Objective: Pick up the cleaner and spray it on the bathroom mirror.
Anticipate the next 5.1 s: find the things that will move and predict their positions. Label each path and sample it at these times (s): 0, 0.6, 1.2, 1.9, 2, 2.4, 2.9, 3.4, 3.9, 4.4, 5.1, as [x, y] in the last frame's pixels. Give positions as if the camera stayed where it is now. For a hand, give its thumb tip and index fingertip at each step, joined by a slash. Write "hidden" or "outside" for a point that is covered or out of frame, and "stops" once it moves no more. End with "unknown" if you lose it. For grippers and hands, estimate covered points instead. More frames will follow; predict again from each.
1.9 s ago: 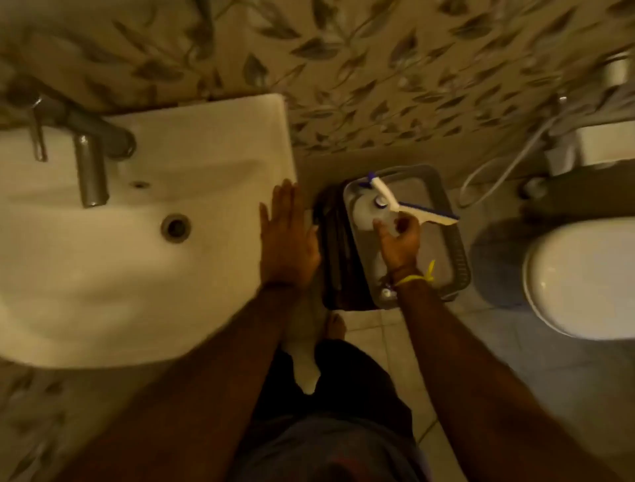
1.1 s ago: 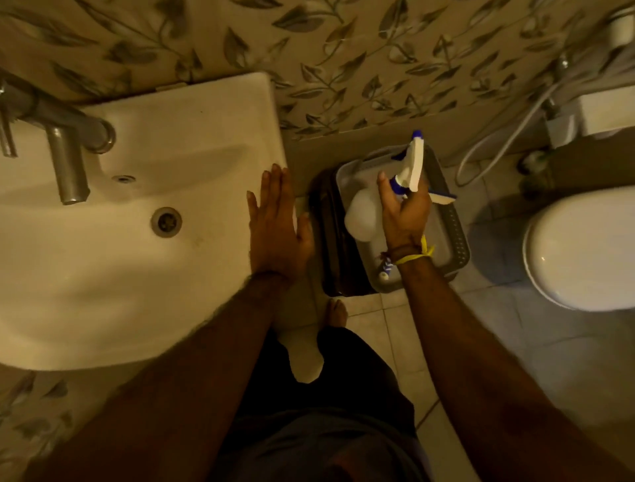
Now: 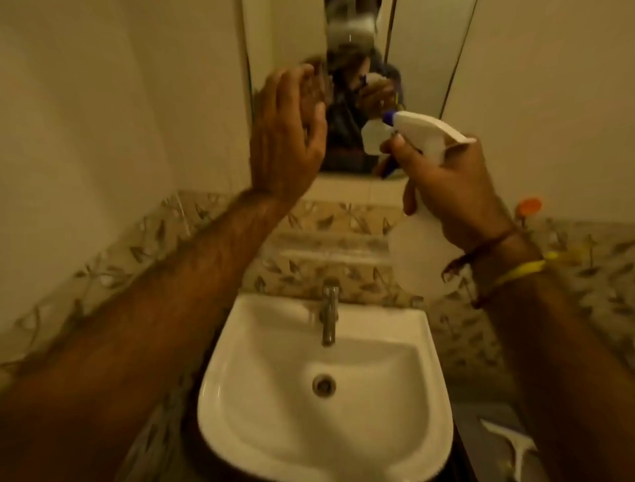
white spray bottle with blue nozzle: [423, 219] outside [408, 22] [380, 222] [393, 215] [418, 129] outside [484, 45] [427, 192] [444, 209] outside
left hand: [319, 104]/[306, 73] outside [248, 3]/outside [260, 129]/[242, 98] [256, 110]/[233, 67] [274, 40]/outside [289, 41]/outside [287, 64]/outside [296, 112]/[266, 35] [290, 107]/[269, 33] [326, 24]/outside
right hand: [396, 140]/[392, 124] outside outside [321, 156]/[334, 156] [336, 146]/[348, 147] [376, 25]/[395, 6] outside outside [374, 111]/[390, 100] [394, 133]/[406, 128] outside

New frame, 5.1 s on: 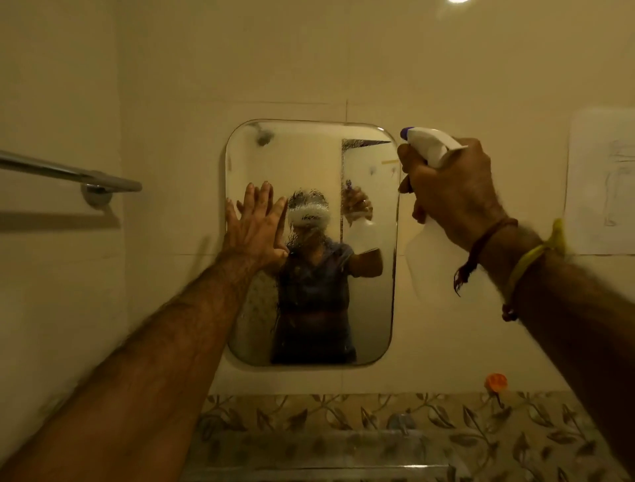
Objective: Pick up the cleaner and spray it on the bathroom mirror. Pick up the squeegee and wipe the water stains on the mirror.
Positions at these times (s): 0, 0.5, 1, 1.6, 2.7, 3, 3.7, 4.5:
white spray bottle with blue nozzle: [437, 231] [470, 287] [438, 370] [440, 447] [387, 448] [428, 457] outside outside
left hand: [291, 253]/[280, 193] [315, 257]/[307, 201] [311, 285]/[287, 231] [293, 332]/[269, 284] [255, 370]/[235, 312] [291, 369]/[283, 313] outside outside
right hand: [405, 141]/[416, 127] [440, 214]/[452, 203] [398, 293]/[405, 284] [394, 363]/[403, 356] [344, 369]/[354, 374] [391, 369]/[397, 370] outside outside

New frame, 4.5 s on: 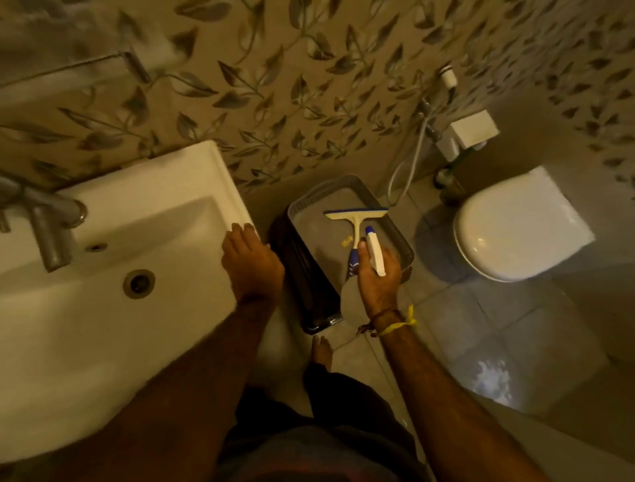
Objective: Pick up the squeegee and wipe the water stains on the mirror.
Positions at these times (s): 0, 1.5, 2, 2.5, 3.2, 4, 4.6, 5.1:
white spray bottle with blue nozzle: [362, 284] [327, 233] [327, 233] [327, 233] hidden hidden hidden hidden
white squeegee with blue handle: [356, 234] hidden hidden [370, 215] [198, 31] hidden hidden hidden

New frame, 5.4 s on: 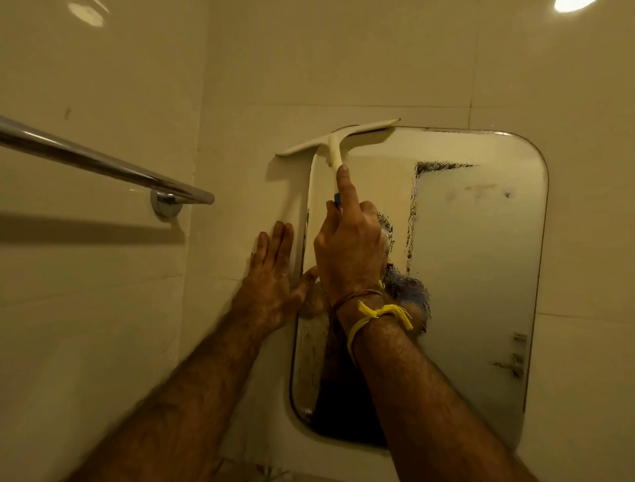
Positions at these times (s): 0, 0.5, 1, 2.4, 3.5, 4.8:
white squeegee with blue handle: [337, 164] [334, 189] [331, 228] [312, 406] [375, 417] [384, 153]
left hand: [316, 270]/[286, 222] [308, 266]/[286, 224] [294, 263]/[285, 224] [281, 352]/[265, 312] [302, 287]/[281, 258] [306, 249]/[275, 220]
right hand: [332, 203]/[349, 164] [329, 230]/[346, 192] [325, 275]/[342, 235] [304, 480]/[323, 430] [368, 480]/[389, 425] [375, 182]/[397, 151]

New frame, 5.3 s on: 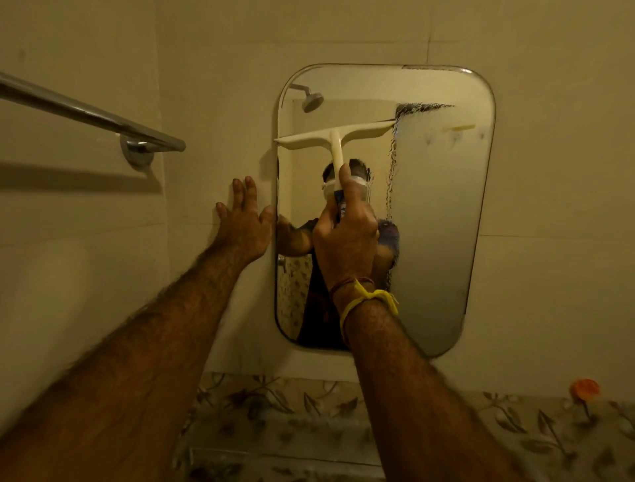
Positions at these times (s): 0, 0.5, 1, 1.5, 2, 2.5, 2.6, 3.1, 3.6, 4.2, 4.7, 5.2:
white squeegee with blue handle: [337, 159] [333, 256] [330, 326] [342, 381] [354, 372] [390, 251] [393, 195] [379, 93] [374, 173] [363, 285] [363, 361] [374, 411]
left hand: [267, 207]/[247, 180] [239, 268]/[242, 217] [276, 289]/[260, 258] [287, 306]/[268, 276] [293, 287]/[269, 251] [294, 210]/[258, 175] [305, 215]/[266, 175] [311, 228]/[275, 173] [307, 227]/[274, 176] [285, 249]/[274, 216] [305, 285]/[284, 244] [321, 294]/[287, 251]
right hand: [330, 200]/[347, 165] [326, 301]/[343, 268] [325, 370]/[340, 338] [336, 421]/[350, 382] [351, 412]/[363, 375] [384, 283]/[400, 250] [387, 227]/[404, 194] [374, 119]/[392, 88] [367, 206]/[387, 174] [356, 326]/[374, 292] [356, 401]/[370, 368] [371, 443]/[377, 407]

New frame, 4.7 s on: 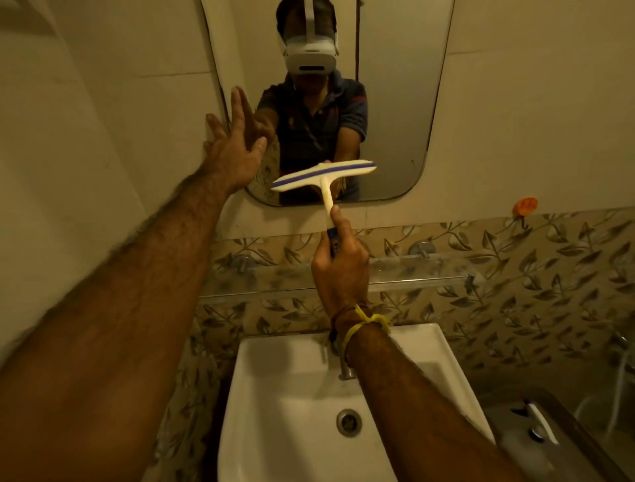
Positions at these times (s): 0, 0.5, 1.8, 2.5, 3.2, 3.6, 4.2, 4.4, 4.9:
white squeegee with blue handle: [328, 201] [342, 243] outside outside [357, 138] [360, 193] [370, 235] [385, 183] outside
left hand: [263, 139]/[230, 92] [282, 146]/[237, 101] [275, 66]/outside [275, 69]/outside [288, 128]/[245, 56] [293, 157]/[243, 86] [300, 169]/[263, 85] [307, 143]/[271, 57] [325, 10]/outside
right hand: [325, 234]/[336, 206] [342, 266]/[346, 240] outside [351, 14]/outside [352, 182]/[368, 150] [356, 232]/[369, 203] [369, 258]/[374, 234] [381, 217]/[394, 190] outside

